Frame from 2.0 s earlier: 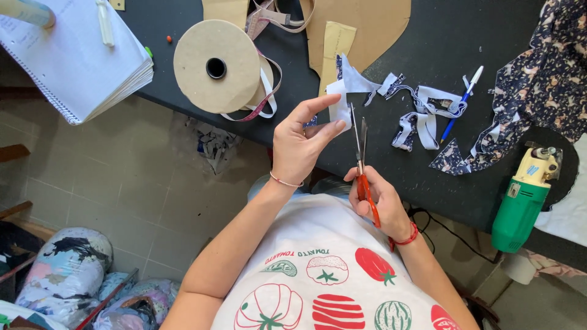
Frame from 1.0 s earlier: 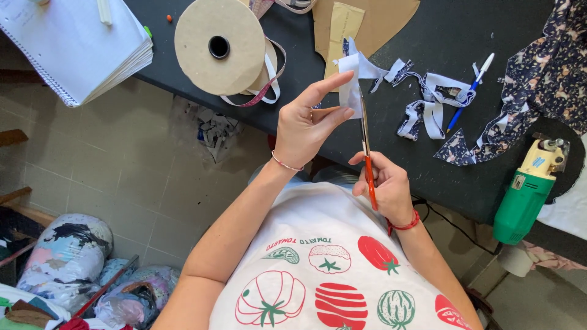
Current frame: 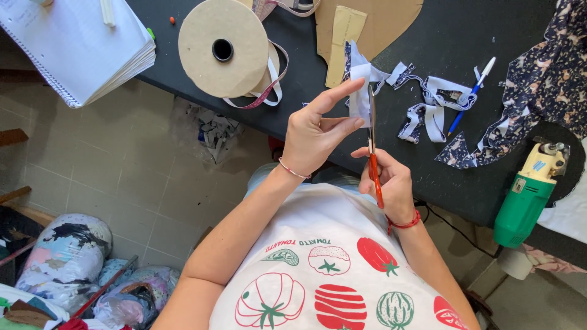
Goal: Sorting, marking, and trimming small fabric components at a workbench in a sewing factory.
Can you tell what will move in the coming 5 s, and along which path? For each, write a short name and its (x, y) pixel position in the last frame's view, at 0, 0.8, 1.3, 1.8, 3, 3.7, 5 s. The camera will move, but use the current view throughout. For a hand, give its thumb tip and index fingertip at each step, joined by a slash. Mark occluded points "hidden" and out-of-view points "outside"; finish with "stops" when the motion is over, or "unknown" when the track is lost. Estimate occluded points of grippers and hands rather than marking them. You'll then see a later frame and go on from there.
orange-handled scissors: (372, 149) (375, 145) (375, 145) (376, 143) (396, 135) (440, 163) (439, 176)
white-backed fabric strip: (360, 95) (365, 100) (365, 100) (368, 105) (316, 100) (308, 123) (308, 123)
left hand: (364, 120)/(361, 81) (369, 124)/(365, 81) (369, 124)/(365, 81) (373, 131)/(369, 88) (318, 118)/(314, 82) (307, 137)/(314, 104) (397, 91)/(409, 72)
right hand: (357, 186)/(355, 154) (353, 183)/(358, 151) (352, 181)/(358, 152) (354, 178)/(359, 145) (378, 158)/(375, 138) (418, 178)/(420, 165) (430, 198)/(430, 190)

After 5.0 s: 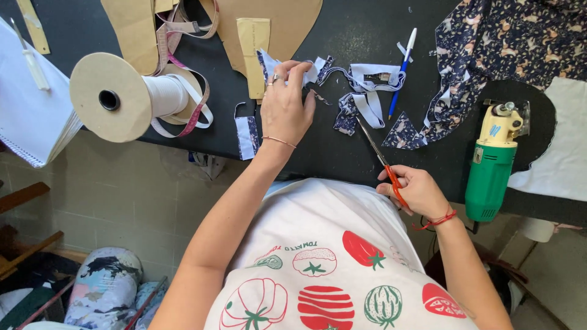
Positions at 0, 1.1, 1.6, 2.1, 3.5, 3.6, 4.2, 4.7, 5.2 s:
orange-handled scissors: (384, 162) (333, 161) (319, 164) (317, 159) (336, 116) (342, 114) (348, 125) (314, 155) (307, 162)
navy patterned fabric strip: (347, 116) (302, 127) (289, 131) (288, 130) (291, 146) (291, 145) (289, 121) (274, 102) (267, 90)
left hand: (308, 90)/(308, 70) (304, 134)/(298, 125) (296, 133)/(295, 124) (294, 130)/(294, 126) (304, 154)/(300, 144) (301, 156)/(297, 145) (276, 114)/(280, 113) (274, 118)/(263, 83) (272, 110)/(256, 74)
right hand: (377, 188)/(380, 178) (344, 183)/(326, 176) (318, 191)/(313, 174) (311, 189)/(310, 166) (302, 141)/(321, 134) (308, 137)/(327, 131) (311, 141)/(329, 139) (306, 182)/(307, 163) (303, 200)/(300, 170)

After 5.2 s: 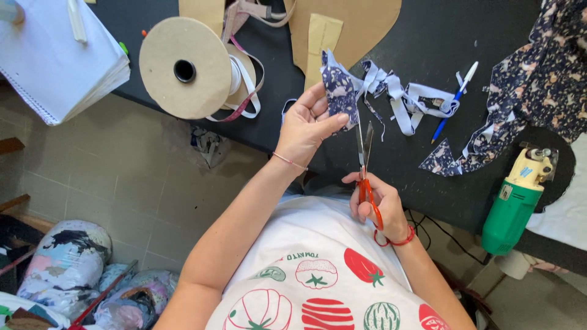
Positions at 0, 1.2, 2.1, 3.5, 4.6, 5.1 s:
orange-handled scissors: (363, 174) (367, 164) (370, 160) (379, 148) (370, 178) (361, 170)
navy patterned fabric strip: (340, 96) (359, 97) (362, 101) (373, 111) (355, 103) (351, 108)
left hand: (346, 118)/(334, 79) (362, 129)/(348, 74) (367, 131)/(355, 78) (382, 144)/(373, 84) (360, 121)/(351, 105) (349, 112)/(345, 101)
right hand: (361, 213)/(346, 180) (352, 196)/(350, 164) (350, 191)/(353, 161) (361, 184)/(363, 153) (370, 202)/(353, 186) (361, 196)/(344, 177)

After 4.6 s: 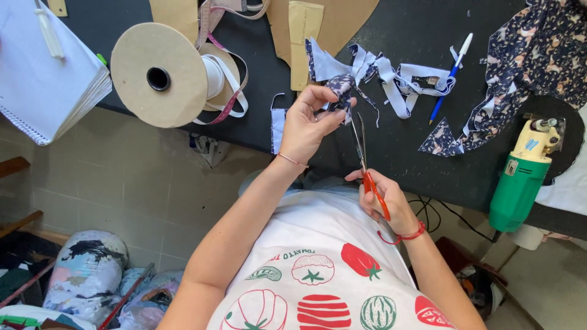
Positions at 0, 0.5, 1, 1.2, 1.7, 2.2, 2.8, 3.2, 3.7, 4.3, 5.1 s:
orange-handled scissors: (365, 170) (354, 162) (351, 162) (344, 159) (352, 151) (350, 148) (350, 145) (350, 143) (351, 140) (354, 135) (363, 130)
navy patterned fabric strip: (341, 93) (337, 99) (333, 87) (331, 78) (333, 85) (336, 86) (333, 79) (330, 77) (331, 74) (337, 77) (351, 92)
left hand: (348, 112)/(337, 96) (335, 103)/(330, 93) (333, 108)/(338, 71) (335, 109)/(330, 69) (339, 106)/(328, 60) (342, 111)/(330, 57) (337, 109)/(325, 60) (335, 107)/(323, 58) (338, 106)/(324, 55) (343, 114)/(329, 59) (352, 128)/(346, 75)
right hand: (365, 194)/(349, 179) (355, 190)/(338, 170) (351, 192)/(334, 170) (346, 189)/(328, 166) (345, 187)/(332, 154) (340, 186)/(332, 152) (337, 181)/(332, 148) (333, 181)/(334, 150) (331, 173)/(339, 146) (339, 171)/(337, 138) (346, 165)/(348, 139)

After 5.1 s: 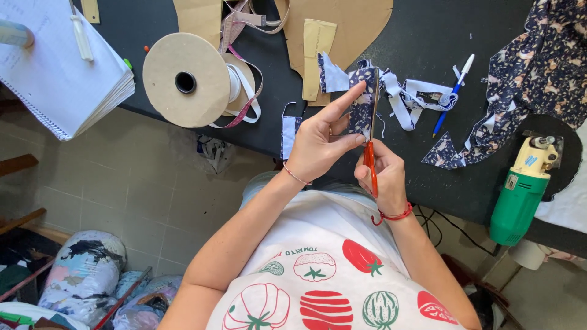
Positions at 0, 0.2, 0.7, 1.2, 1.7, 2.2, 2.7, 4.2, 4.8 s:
orange-handled scissors: (371, 138) (374, 138) (375, 139) (373, 139) (379, 138) (378, 187) (363, 184) (375, 166) (385, 171)
navy patterned fabric strip: (361, 102) (365, 107) (365, 109) (364, 108) (369, 115) (342, 149) (326, 162) (290, 140) (293, 143)
left hand: (361, 135)/(358, 85) (367, 139)/(366, 86) (366, 142)/(365, 90) (364, 139)/(364, 89) (376, 146)/(373, 95) (343, 147)/(341, 132) (333, 157)/(330, 150) (284, 135)/(283, 113) (296, 136)/(295, 131)
right hand: (354, 170)/(355, 146) (357, 170)/(360, 150) (359, 170)/(360, 146) (350, 167)/(360, 144) (360, 161)/(364, 147) (384, 204)/(368, 198) (373, 203)/(352, 197) (365, 193)/(365, 172) (374, 195)/(373, 178)

